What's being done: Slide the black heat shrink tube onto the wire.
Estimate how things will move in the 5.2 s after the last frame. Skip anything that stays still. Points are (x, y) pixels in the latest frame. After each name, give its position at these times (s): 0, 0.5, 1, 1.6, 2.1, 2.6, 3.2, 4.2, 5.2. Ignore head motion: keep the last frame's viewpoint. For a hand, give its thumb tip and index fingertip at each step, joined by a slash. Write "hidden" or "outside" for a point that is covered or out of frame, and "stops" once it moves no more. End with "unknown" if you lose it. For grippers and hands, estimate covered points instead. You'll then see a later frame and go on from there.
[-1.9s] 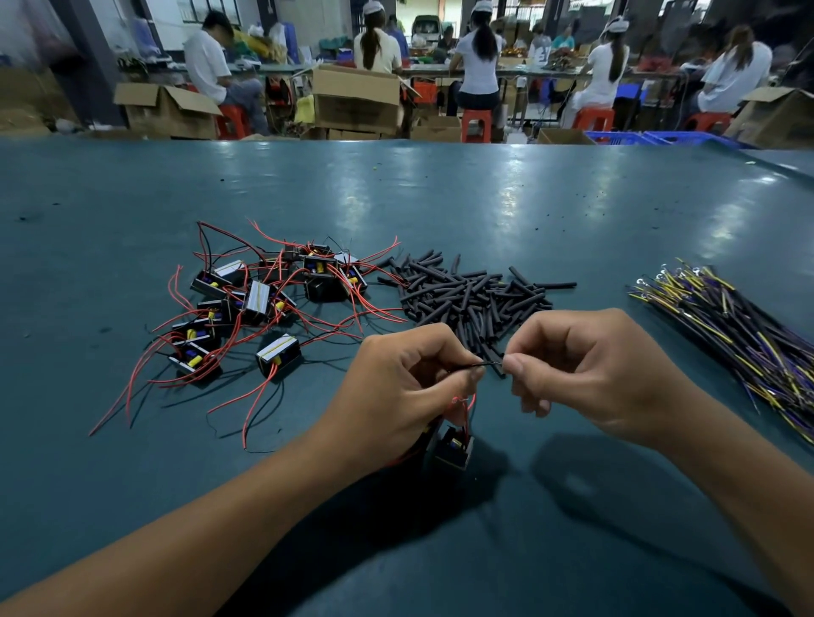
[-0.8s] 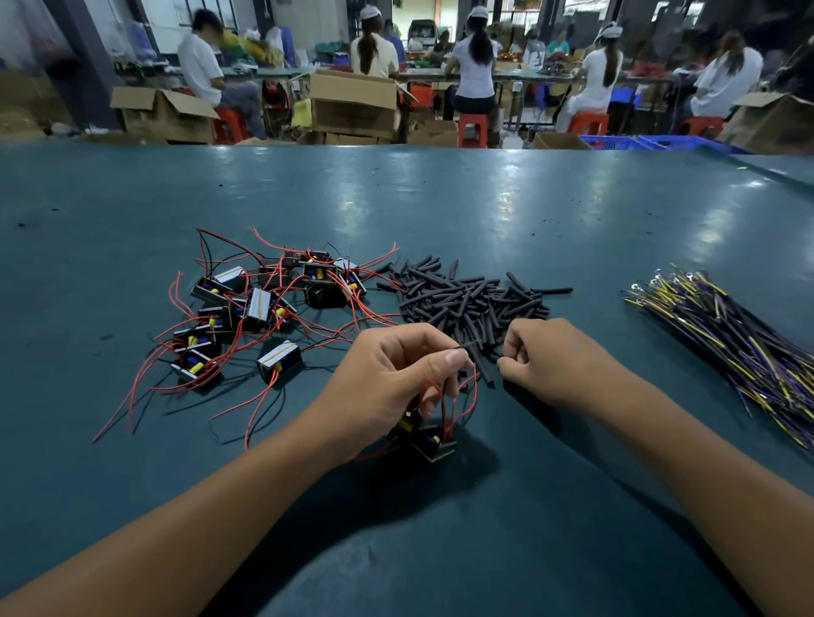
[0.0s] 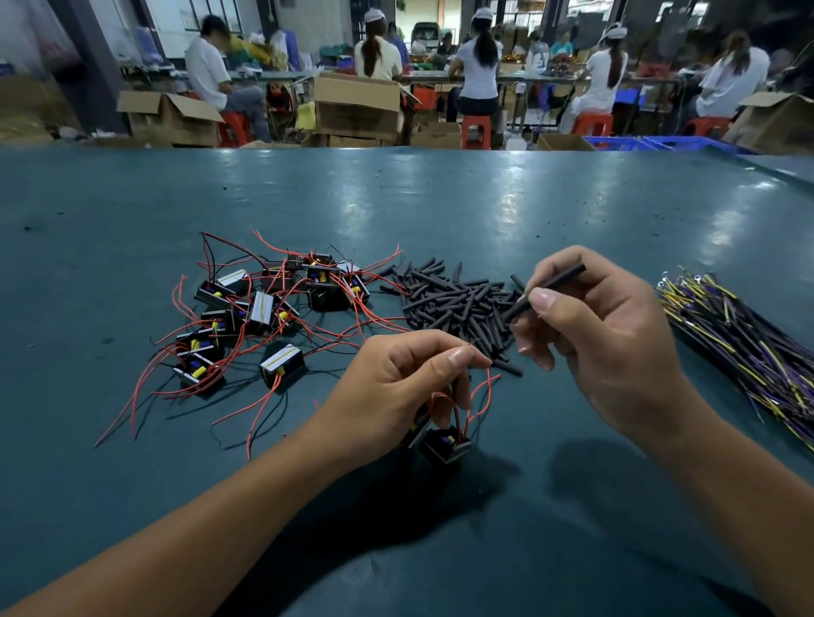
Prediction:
pair of black modules with red wires: (435, 438) (433, 438) (437, 438) (443, 433) (441, 433) (439, 431) (439, 432) (451, 436) (439, 452)
black heat shrink tube: (543, 291) (519, 319) (512, 326) (510, 328) (510, 330) (510, 329) (510, 327) (486, 343) (468, 385)
left hand: (461, 350)/(481, 368) (457, 346)/(478, 369) (462, 345)/(483, 364) (472, 369)/(486, 364) (467, 367)/(482, 357) (467, 366)/(483, 348) (469, 367)/(485, 342) (471, 394)/(479, 357) (425, 442)/(438, 419)
right hand: (536, 292)/(535, 291) (507, 321)/(508, 317) (496, 327)/(504, 327) (494, 327)/(506, 328) (493, 335)/(500, 332) (495, 325)/(506, 333) (497, 320)/(512, 335) (476, 351)/(481, 349) (456, 391)/(464, 389)

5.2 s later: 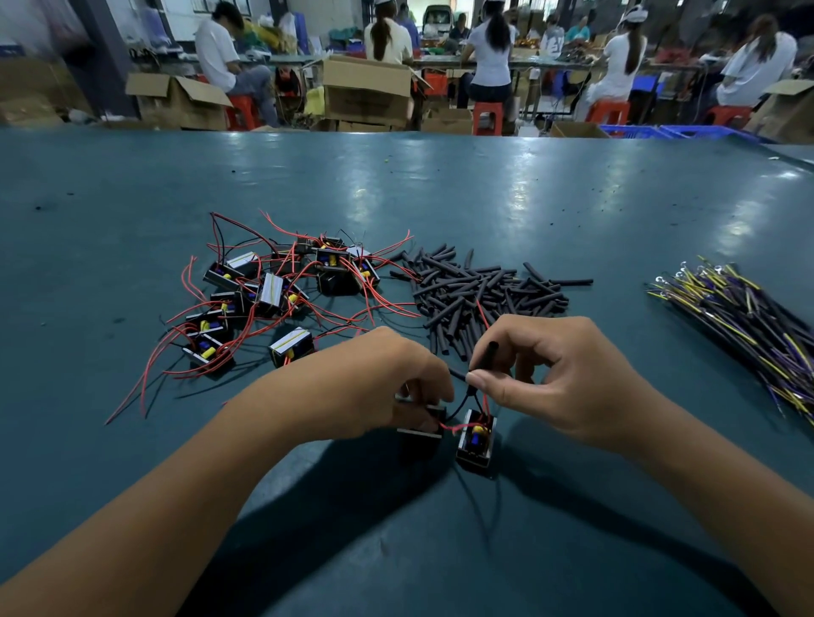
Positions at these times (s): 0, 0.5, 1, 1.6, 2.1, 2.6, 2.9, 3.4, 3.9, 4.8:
pair of black modules with red wires: (452, 435) (455, 437) (461, 431) (472, 433) (470, 434) (463, 431) (463, 431) (472, 440) stops
black heat shrink tube: (482, 368) (478, 379) (479, 378) (494, 382) (492, 378) (487, 386) (487, 386) (511, 382) hidden hidden
black heat shrink tube: hidden (452, 369) (452, 369) (452, 369) (452, 369) (452, 369) hidden hidden hidden (599, 318)
left hand: (436, 426)/(449, 403) (431, 447)/(444, 421) (486, 381)/(480, 373) (495, 395)/(488, 384) (498, 392)/(486, 384) (451, 328)/(465, 325) (447, 391)/(468, 371) (496, 403)/(507, 403) (502, 376)/(518, 382) (493, 361)/(509, 379)
right hand: (470, 375)/(477, 373) (464, 393)/(490, 392) (479, 399)/(496, 394) (498, 346)/(513, 353) (506, 358)/(511, 357) (537, 317)/(536, 320) (500, 336)/(519, 333) (471, 381)/(481, 364) (514, 320)/(510, 313) (557, 321)/(518, 301)

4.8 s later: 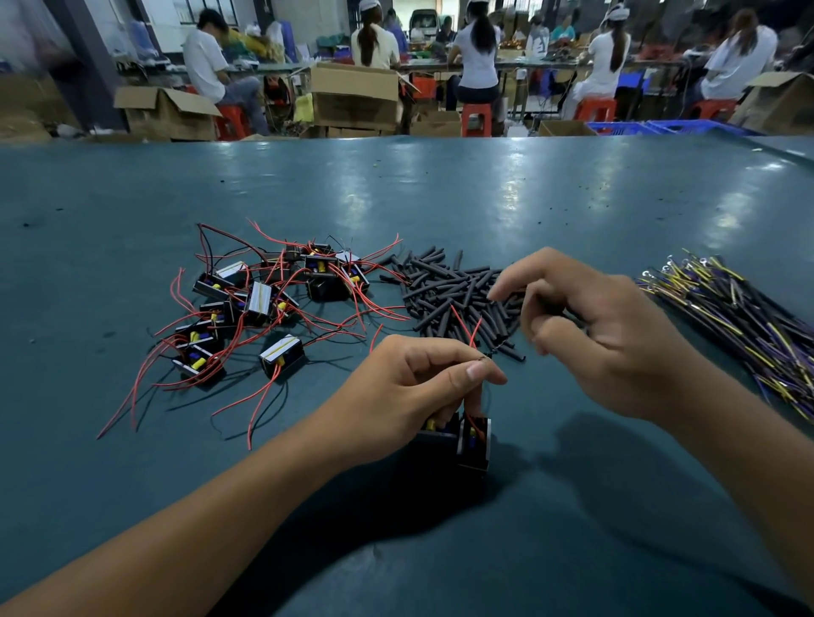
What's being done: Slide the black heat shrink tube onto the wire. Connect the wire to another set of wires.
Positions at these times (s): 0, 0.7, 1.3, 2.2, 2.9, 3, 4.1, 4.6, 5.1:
black heat shrink tube: (572, 317) (547, 338) (536, 335) (517, 330) (490, 377) (487, 383) (483, 387) (491, 381) (492, 380)
left hand: (479, 362)/(495, 379) (485, 379)/(506, 383) (492, 375)/(515, 383) (481, 369)/(507, 384) (445, 368)/(464, 347) (431, 355)/(455, 338) (491, 389)/(479, 383) (503, 396)/(481, 374) (495, 394)/(481, 398)
right hand: (538, 321)/(499, 302) (494, 360)/(502, 362) (549, 268)/(521, 309) (513, 301)/(507, 331) (470, 374)/(483, 367) (473, 389)/(479, 378) (480, 359)/(492, 363) (507, 347)/(510, 349) (502, 349)/(506, 355)

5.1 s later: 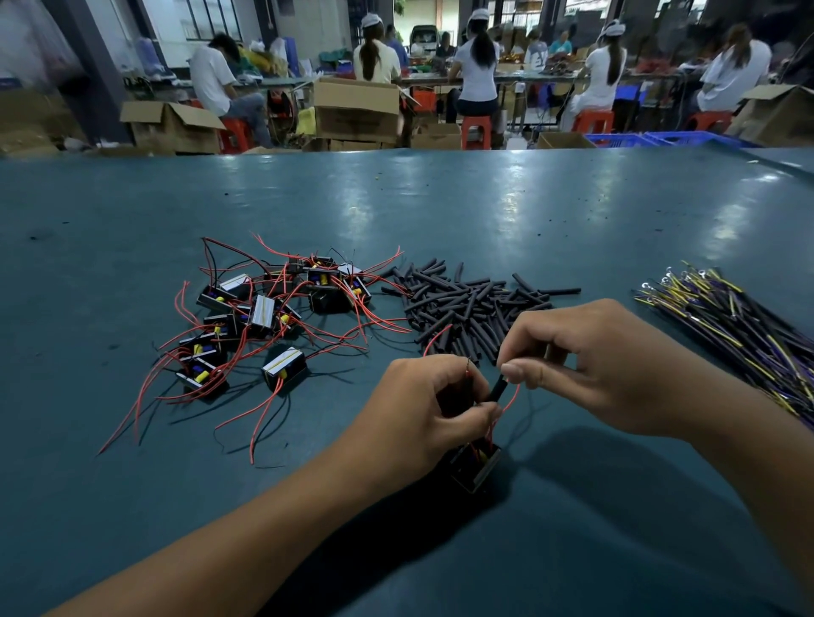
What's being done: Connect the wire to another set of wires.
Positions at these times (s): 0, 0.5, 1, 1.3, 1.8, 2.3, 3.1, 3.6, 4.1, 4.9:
pair of black modules with red wires: (468, 461) (465, 462) (462, 454) (462, 451) (454, 432) (450, 421) stops
black heat shrink tube: (470, 401) (467, 403) (464, 404) (466, 404) (454, 387) (442, 371) stops
black heat shrink tube: (492, 396) (487, 397) (485, 406) (490, 406) (476, 387) (469, 371) stops
black-sleeved yellow and purple cable: hidden hidden hidden hidden hidden (659, 361) (614, 370) (553, 310) (537, 303) (570, 312)
left hand: (496, 409)/(482, 413) (497, 407)/(479, 411) (461, 447)/(461, 405) (472, 480)/(474, 421) (484, 468)/(458, 418) (472, 414)/(457, 370) (433, 333)/(446, 359) (479, 354)/(467, 304) (548, 412)/(521, 383) (466, 334)/(475, 357)
right hand: (502, 365)/(507, 370) (524, 344)/(516, 347) (576, 307)/(580, 317) (625, 306)/(630, 312) (696, 317)/(717, 300) (641, 306)/(647, 314) (601, 371)/(629, 375) (538, 296)/(544, 308) (542, 291)/(529, 299) (545, 322)/(530, 297)

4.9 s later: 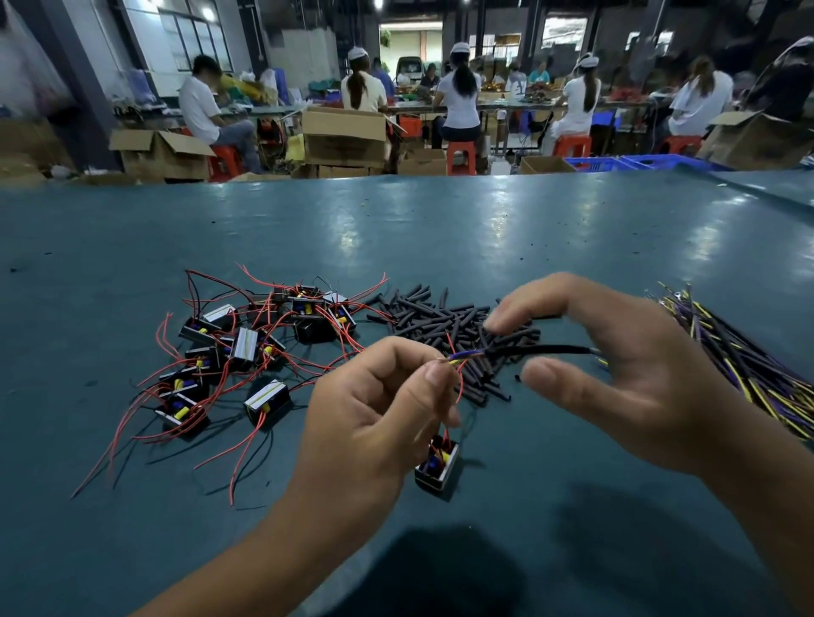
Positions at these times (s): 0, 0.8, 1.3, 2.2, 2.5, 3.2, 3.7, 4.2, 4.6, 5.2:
black-sleeved yellow and purple cable: (541, 350) (554, 407) (534, 411) (550, 382) (533, 394) (540, 386) (532, 421) (537, 413) (553, 411) (564, 423)
left hand: (441, 372)/(451, 395) (453, 370)/(440, 365) (447, 371)/(446, 385) (444, 377)/(443, 376) (461, 383)/(456, 372) (455, 371)/(451, 373) (464, 414)/(451, 420) (454, 391)/(441, 407) (377, 325)/(380, 332) (438, 364)/(434, 362)
right hand: (517, 360)/(504, 333) (490, 357)/(475, 396) (485, 369)/(475, 378) (484, 378)/(497, 390) (477, 395)/(483, 402) (474, 383)/(486, 401) (470, 430)/(489, 444) (479, 426)/(486, 438) (490, 380)/(496, 392) (493, 377)/(496, 383)

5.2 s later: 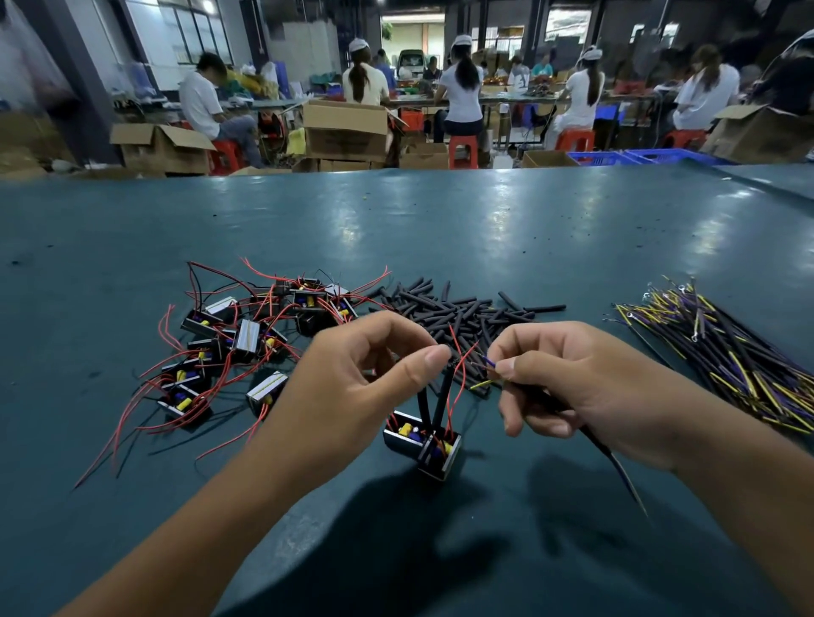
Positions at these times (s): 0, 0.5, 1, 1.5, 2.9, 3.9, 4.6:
black heat shrink tube: (443, 398) (443, 398) (443, 398) (443, 398) (436, 390) (428, 417) (429, 419)
black-sleeved yellow and purple cable: (566, 413) (562, 409) (563, 428) (531, 422) (606, 490) (553, 491) (562, 503)
left hand: (441, 354)/(436, 353) (396, 318)/(399, 328) (453, 357)/(448, 351) (455, 356)/(448, 364) (437, 345)/(437, 354) (441, 397)/(445, 396) (441, 398)/(444, 397)
right hand: (495, 368)/(498, 374) (511, 360)/(479, 370) (492, 377)/(473, 383) (466, 388)/(481, 354) (457, 369)/(457, 378) (457, 373)/(446, 383) (454, 381)/(442, 394)

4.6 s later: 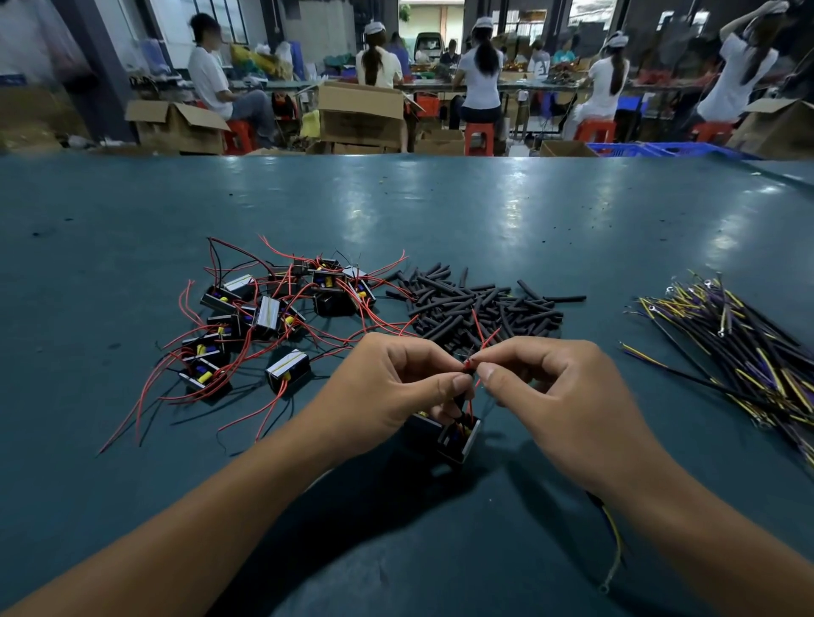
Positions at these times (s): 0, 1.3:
black-sleeved yellow and purple cable: (588, 490) (613, 535)
left hand: (465, 382)/(467, 381) (463, 359)/(451, 369)

